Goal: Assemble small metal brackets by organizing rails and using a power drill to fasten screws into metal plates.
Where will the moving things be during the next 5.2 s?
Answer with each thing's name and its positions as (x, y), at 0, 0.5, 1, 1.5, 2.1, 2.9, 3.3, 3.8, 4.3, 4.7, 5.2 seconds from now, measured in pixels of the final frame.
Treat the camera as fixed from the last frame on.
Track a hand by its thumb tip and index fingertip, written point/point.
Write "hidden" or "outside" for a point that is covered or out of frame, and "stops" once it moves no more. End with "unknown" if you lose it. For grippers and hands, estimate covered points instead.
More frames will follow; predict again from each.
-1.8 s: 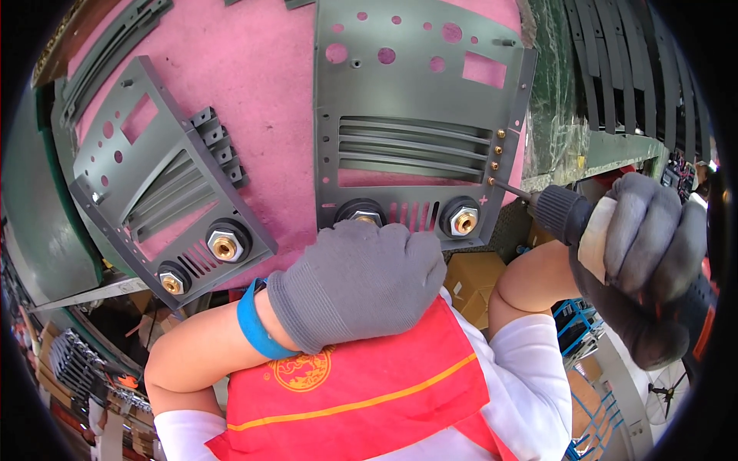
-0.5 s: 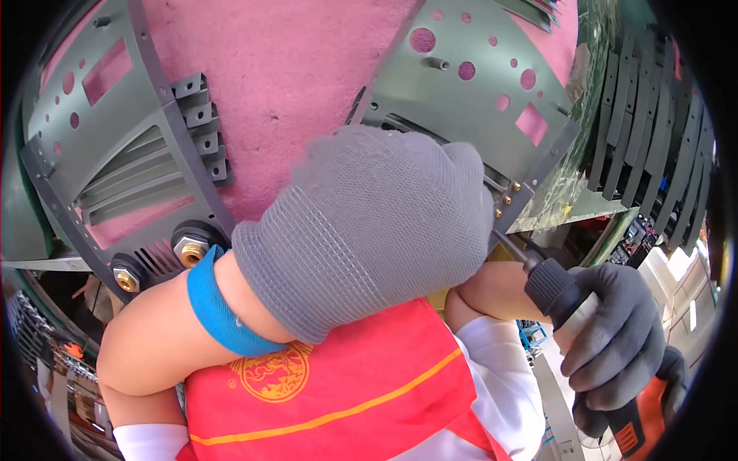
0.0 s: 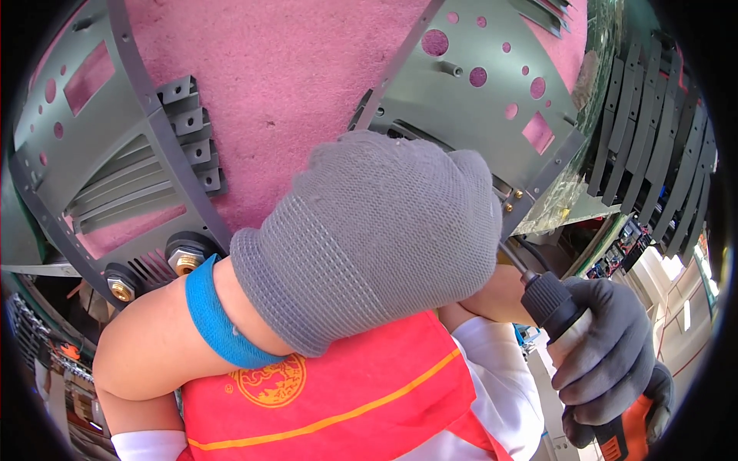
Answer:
black and orange power drill: (585, 349) (581, 351) (579, 351) (574, 352) (648, 336) hidden hidden hidden hidden hidden hidden
gray vented metal panel: (104, 150) (104, 150) (104, 150) (104, 150) (104, 150) (104, 150) (104, 150) (104, 150) (104, 150) (174, 133) (177, 114)
handful of brass screws: hidden hidden hidden hidden hidden (46, 266) (40, 246) (64, 247) (69, 288) hidden hidden
left hand: (428, 231)/(425, 215) (427, 230)/(425, 216) (432, 230)/(426, 215) (432, 226)/(424, 214) (487, 214)/(475, 146) unknown

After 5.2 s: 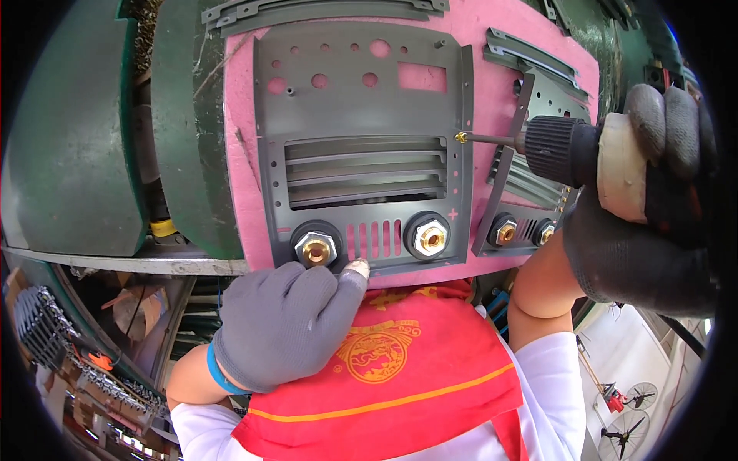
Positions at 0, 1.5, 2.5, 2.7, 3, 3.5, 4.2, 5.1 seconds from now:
black and orange power drill: (620, 167) (633, 228) (632, 286) (629, 297) (623, 259) (602, 195) (602, 219) (643, 265)
handful of brass screws: hidden (381, 204) hidden hidden hidden hidden hidden (369, 225)
left hand: (333, 295)/(351, 270) (376, 196)/(414, 168) (391, 125)/(446, 189) (399, 136)/(456, 203) (405, 265)/(418, 242) (348, 292)/(370, 265) (375, 292)/(387, 264) (397, 130)/(443, 163)

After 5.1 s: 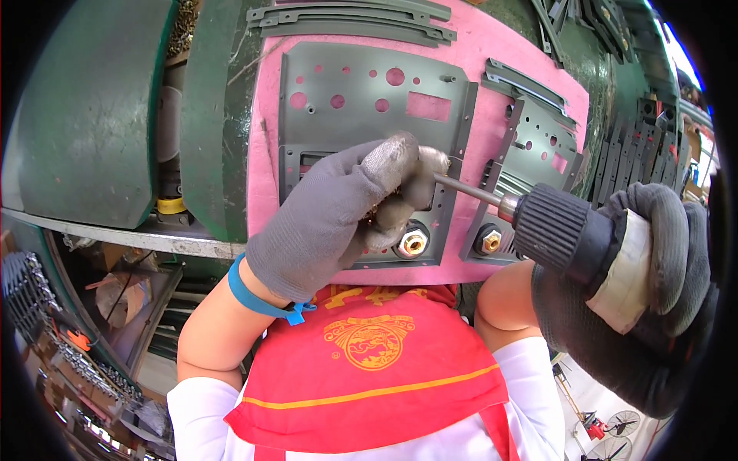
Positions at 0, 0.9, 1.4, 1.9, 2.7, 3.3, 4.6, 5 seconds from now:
black and orange power drill: (617, 263) (568, 236) (567, 236) (553, 230) (596, 274) (598, 285) (565, 268) (553, 276)
gray vented metal panel: (371, 144) (371, 144) (371, 155) (371, 158) (372, 150) (372, 150) (371, 155) (374, 160)
handful of brass screws: (371, 214) hidden hidden hidden (384, 187) hidden hidden hidden
left hand: (404, 134)/(439, 169) (371, 304)/(372, 255) (329, 285)/(349, 261) (328, 288)/(348, 265) (414, 179)/(431, 169) (416, 157)/(439, 207) (354, 287)/(365, 259) (351, 291)/(366, 270)
right hand: (560, 300)/(554, 258) (663, 288)/(637, 260) (671, 288)/(654, 252) (641, 296)/(616, 249) (663, 379)/(659, 360) (664, 378)/(661, 364) (645, 318)/(619, 272) (593, 354)/(582, 288)

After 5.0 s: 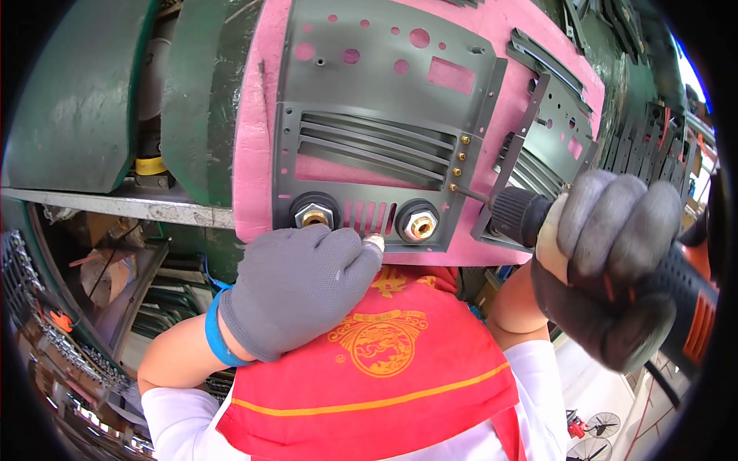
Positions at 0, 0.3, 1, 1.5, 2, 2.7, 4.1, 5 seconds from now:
black and orange power drill: (600, 256) (595, 270) (640, 272) (636, 267) (625, 256) (590, 178) (652, 251) (628, 201)
gray vented metal panel: (383, 121) (383, 121) (395, 107) (395, 107) (387, 128) (457, 119) (456, 111) (468, 121)
left hand: (348, 269)/(368, 245) (367, 267)/(377, 239) (447, 79)/(462, 161) (447, 111)/(482, 151) (288, 208)/(269, 132) (374, 165)/(376, 95) (371, 74)/(411, 119) (392, 152)/(388, 89)
right hand: (645, 345)/(624, 272) (627, 373)/(627, 302) unknown

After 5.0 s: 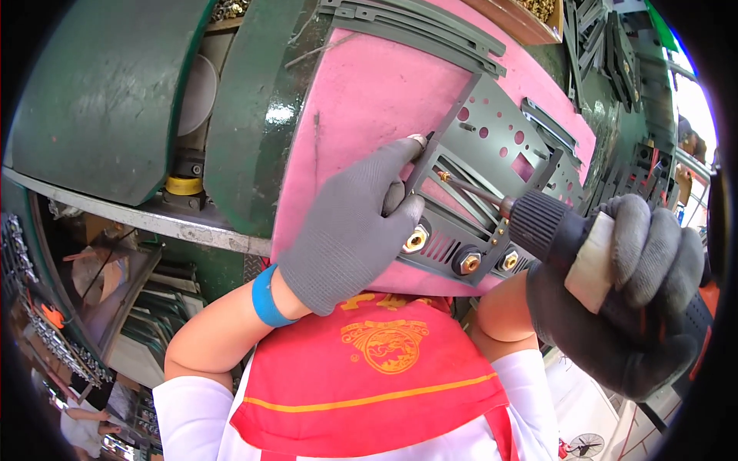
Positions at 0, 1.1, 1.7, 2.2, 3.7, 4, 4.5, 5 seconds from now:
black and orange power drill: (593, 259) (560, 239) (619, 265) (606, 265) (573, 215) (620, 248) (622, 256) (617, 264)
left hand: (416, 204)/(415, 147) (416, 192)/(416, 160) (426, 127)/(445, 155) (425, 128)/(451, 177) (414, 180)/(418, 150) (403, 147)/(423, 132) (390, 103)/(431, 112) (425, 118)/(446, 139)
right hand: (671, 354)/(658, 313) (620, 330)/(610, 275) unknown

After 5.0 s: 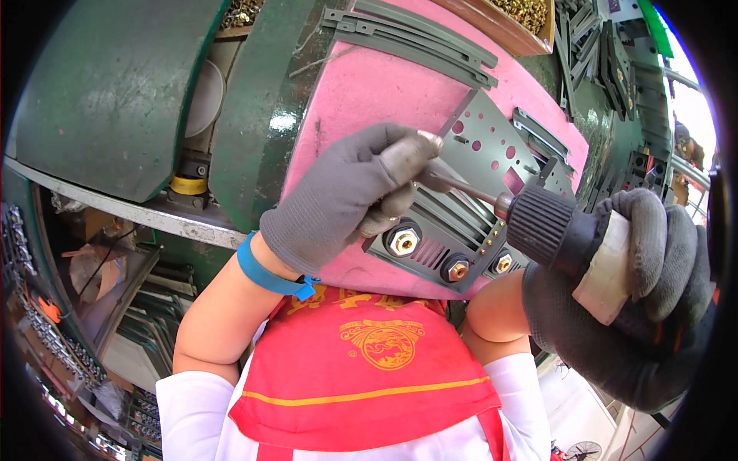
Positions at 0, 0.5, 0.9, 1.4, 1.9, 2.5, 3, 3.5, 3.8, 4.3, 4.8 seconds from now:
black and orange power drill: (602, 263) (600, 262) (598, 260) (599, 258) (573, 211) (542, 182) (624, 278) (619, 306) (615, 298) (614, 298) (603, 305)
gray vented metal panel: (467, 190) (467, 190) (467, 190) (467, 190) (468, 192) (470, 191) (388, 139) (401, 141) stops
left hand: (417, 126)/(438, 147) (417, 142)/(443, 157) (416, 140)/(447, 190) (425, 165)/(441, 153) (415, 186)/(420, 141) (421, 184)/(422, 139) (272, 101)/(281, 92) (535, 219)/(522, 236) (527, 204)/(522, 232) (530, 213)/(526, 248) (532, 219)/(524, 246)
right hand: (687, 347)/(687, 332) (687, 350)/(680, 334) (686, 338)/(672, 324) (688, 316)/(668, 307) (670, 268)/(637, 234) (665, 213)/(641, 101) (665, 335)/(654, 300) (645, 369)/(643, 339) (637, 369)/(639, 335) (637, 366)/(636, 336) (635, 368)/(632, 339)

